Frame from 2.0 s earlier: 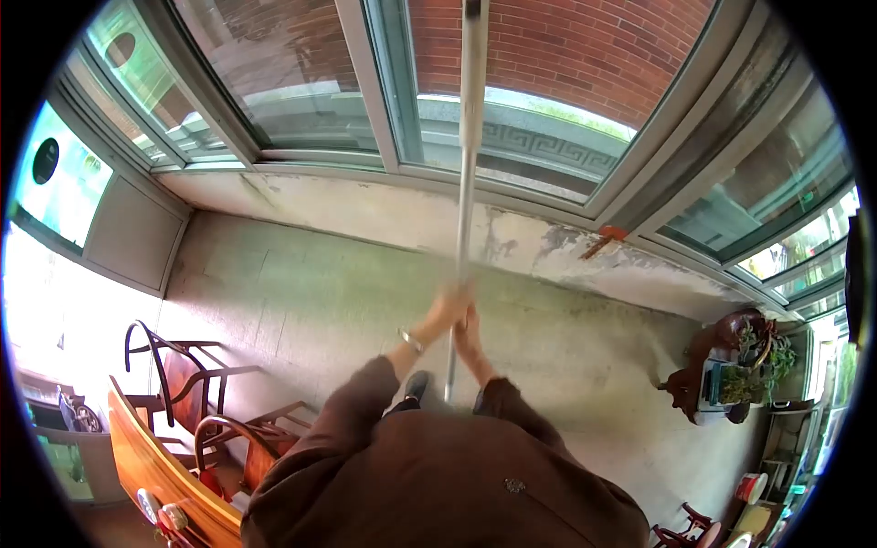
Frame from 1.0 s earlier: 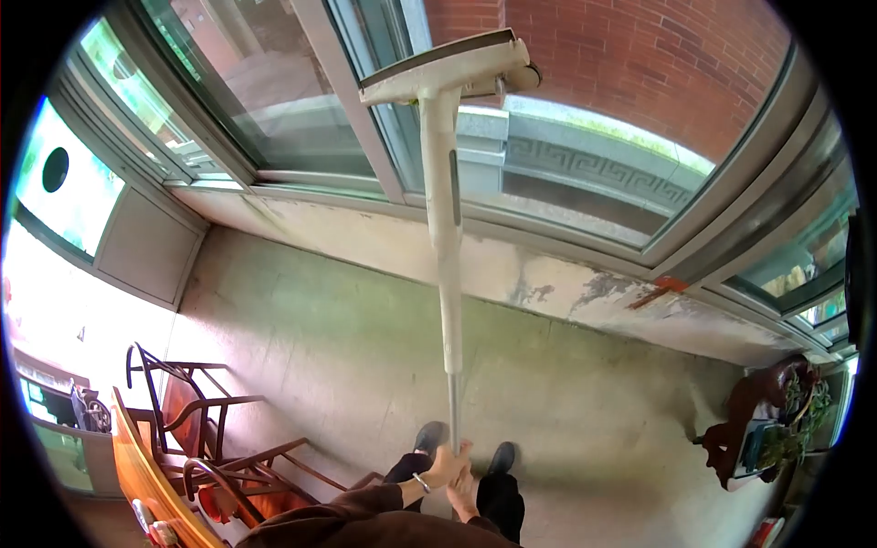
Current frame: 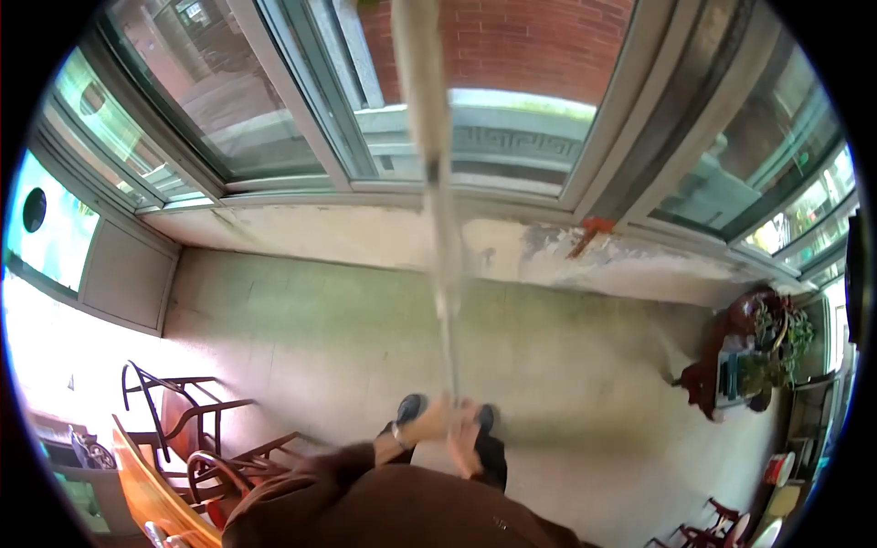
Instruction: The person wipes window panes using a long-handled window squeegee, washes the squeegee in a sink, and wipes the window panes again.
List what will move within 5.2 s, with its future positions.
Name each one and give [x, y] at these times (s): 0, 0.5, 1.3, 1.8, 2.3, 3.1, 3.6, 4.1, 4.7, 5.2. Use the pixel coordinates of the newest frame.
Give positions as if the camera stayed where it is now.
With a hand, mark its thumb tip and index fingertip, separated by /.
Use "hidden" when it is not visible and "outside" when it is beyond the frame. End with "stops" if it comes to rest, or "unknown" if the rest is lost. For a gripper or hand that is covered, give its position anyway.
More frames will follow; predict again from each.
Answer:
long-handled white window squeegee: [447, 281] [497, 244] [468, 349] [455, 323] [449, 227] [441, 227] hidden hidden outside hidden
left hand: [475, 409]/[471, 415] [501, 314]/[495, 324] [469, 428]/[467, 433] [462, 455]/[457, 461] [472, 349]/[468, 355] [458, 406]/[455, 424] unknown
right hand: [453, 408]/[456, 395] [470, 329]/[472, 325] [443, 444]/[445, 445] [442, 452]/[444, 455] [436, 374]/[439, 379] [431, 414]/[434, 412] [128, 167]/[162, 99] [204, 244]/[219, 250] [341, 333]/[350, 350] unknown

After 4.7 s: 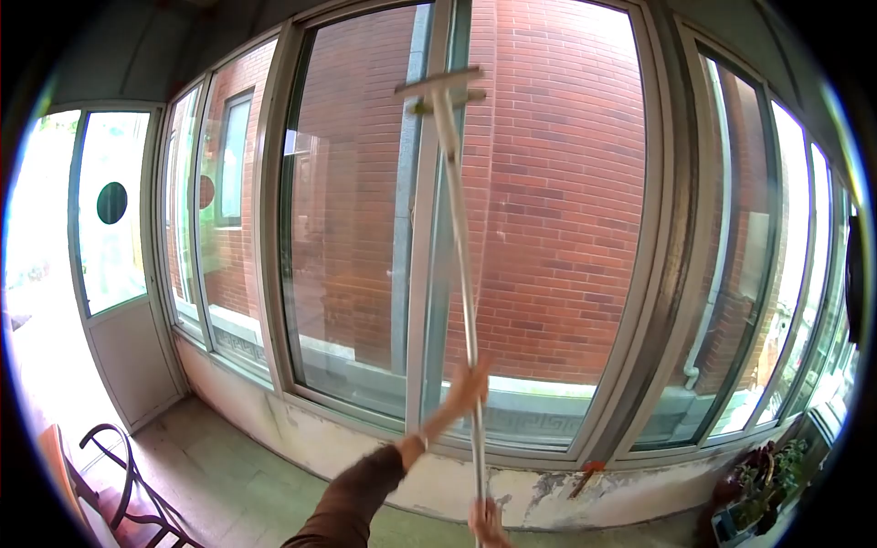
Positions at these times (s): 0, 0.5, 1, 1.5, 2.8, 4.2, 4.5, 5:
long-handled white window squeegee: [467, 295] [455, 131] [484, 273] [502, 405] [604, 207] [499, 371] [467, 416] [522, 273]
left hand: [490, 360]/[484, 379] [481, 176]/[446, 144] [506, 299]/[489, 290] [520, 404]/[516, 411] [622, 192]/[598, 174] [513, 438]/[492, 416] [487, 499]/[469, 480] [534, 300]/[524, 302]
right hand: [476, 495]/[472, 508] [467, 216]/[455, 252] [493, 465]/[487, 478] outside [583, 385]/[587, 390] [488, 543]/[495, 546] outside [481, 459]/[485, 474]

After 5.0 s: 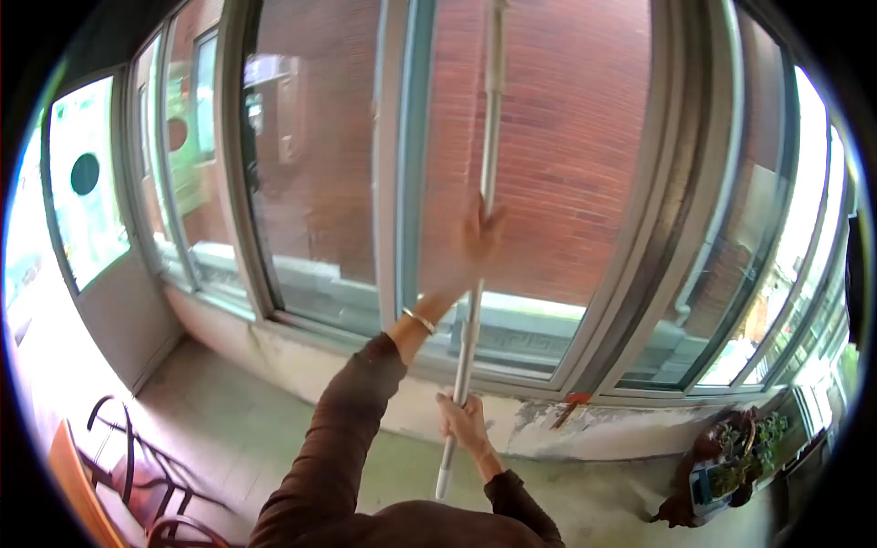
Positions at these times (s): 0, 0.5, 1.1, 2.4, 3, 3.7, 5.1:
long-handled white window squeegee: [489, 178] [577, 73] [554, 236] [648, 149] [599, 240] [612, 275] [625, 240]
left hand: [503, 211]/[491, 213] [587, 48]/[566, 35] [561, 318]/[549, 300] [657, 158]/[638, 132] [588, 344]/[580, 318] [605, 408]/[605, 398] [649, 253]/[635, 257]
right hand: [443, 397]/[447, 415] [562, 233]/[555, 248] [500, 446]/[501, 454] [611, 294]/[613, 311] [557, 379]/[558, 377] [539, 476]/[537, 480] [572, 377]/[571, 396]

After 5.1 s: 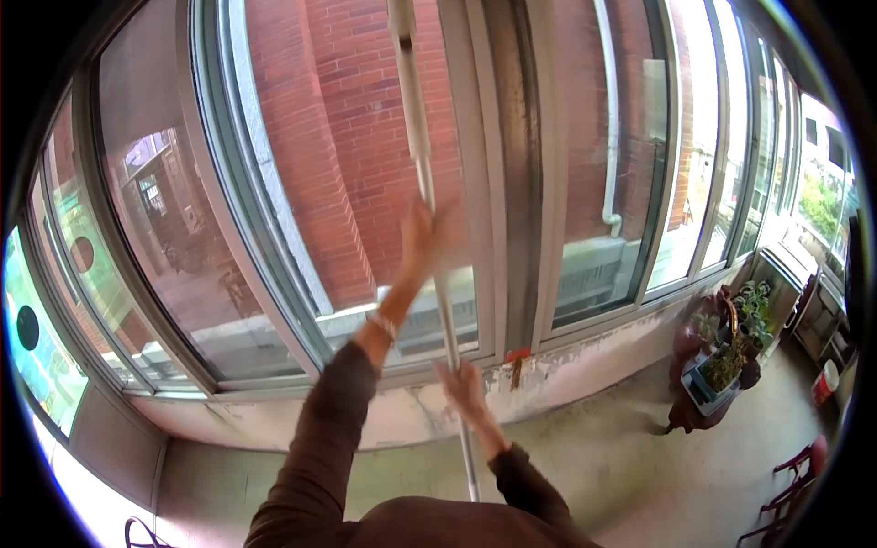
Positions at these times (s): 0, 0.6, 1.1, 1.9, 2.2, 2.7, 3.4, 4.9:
long-handled white window squeegee: [428, 199] [444, 274] [451, 393] [454, 103] [467, 167] [481, 306] [486, 423] [290, 255]
left hand: [454, 201]/[445, 212] [462, 293]/[450, 294] [471, 450]/[457, 447] [470, 36]/[450, 43] [486, 123]/[466, 129] [497, 335]/[486, 332] [495, 482]/[487, 480] [291, 260]/[295, 266]
right hand: [437, 362]/[449, 380] [453, 401]/[463, 418] [450, 491]/[454, 499] [454, 210]/[448, 240] [467, 278]/[468, 287] [475, 425]/[479, 439] [472, 513]/[478, 523] [339, 374]/[348, 384]

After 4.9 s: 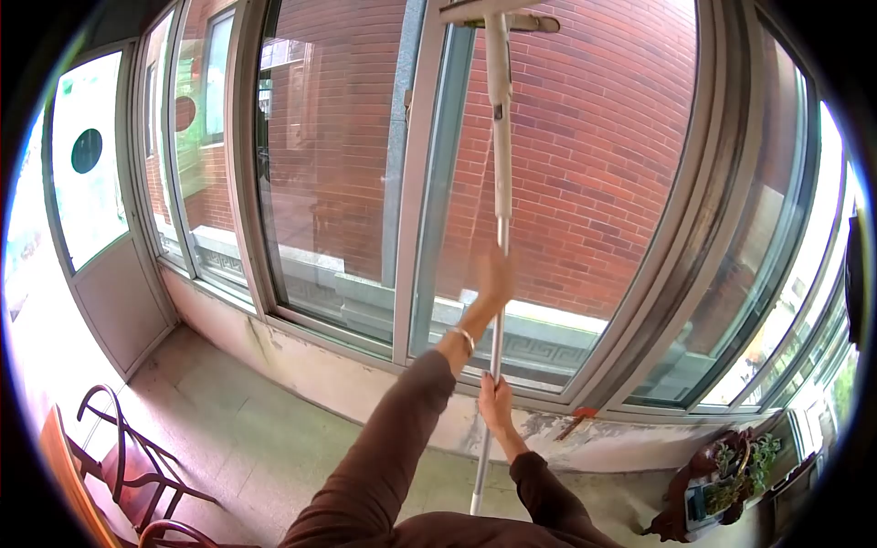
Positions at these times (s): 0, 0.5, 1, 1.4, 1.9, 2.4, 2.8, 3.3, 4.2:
long-handled white window squeegee: [503, 240] [485, 359] [575, 284] [515, 358] [524, 379] [658, 207] [696, 131] [681, 210] [562, 384]
left hand: [512, 247]/[508, 254] [501, 401]/[493, 402] [592, 281]/[576, 286] [527, 391]/[515, 392] [543, 420]/[543, 424] [686, 210]/[673, 198] [707, 132]/[684, 97] [687, 259]/[672, 233] [598, 383]/[583, 383]
right hand: [485, 375]/[485, 387] [468, 496]/[472, 511] [526, 405]/[525, 431] [475, 475]/[477, 493] [476, 506]/[480, 517] [574, 397]/[570, 407] [688, 182]/[667, 204] [642, 315]/[632, 330] [494, 516]/[493, 525]

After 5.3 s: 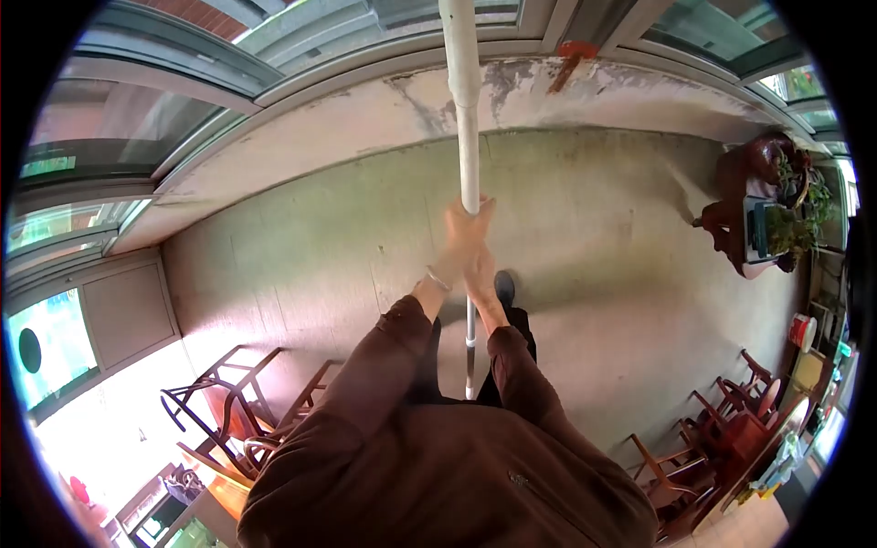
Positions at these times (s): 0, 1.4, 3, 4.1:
long-handled white window squeegee: [470, 192] hidden [409, 199] [100, 121]

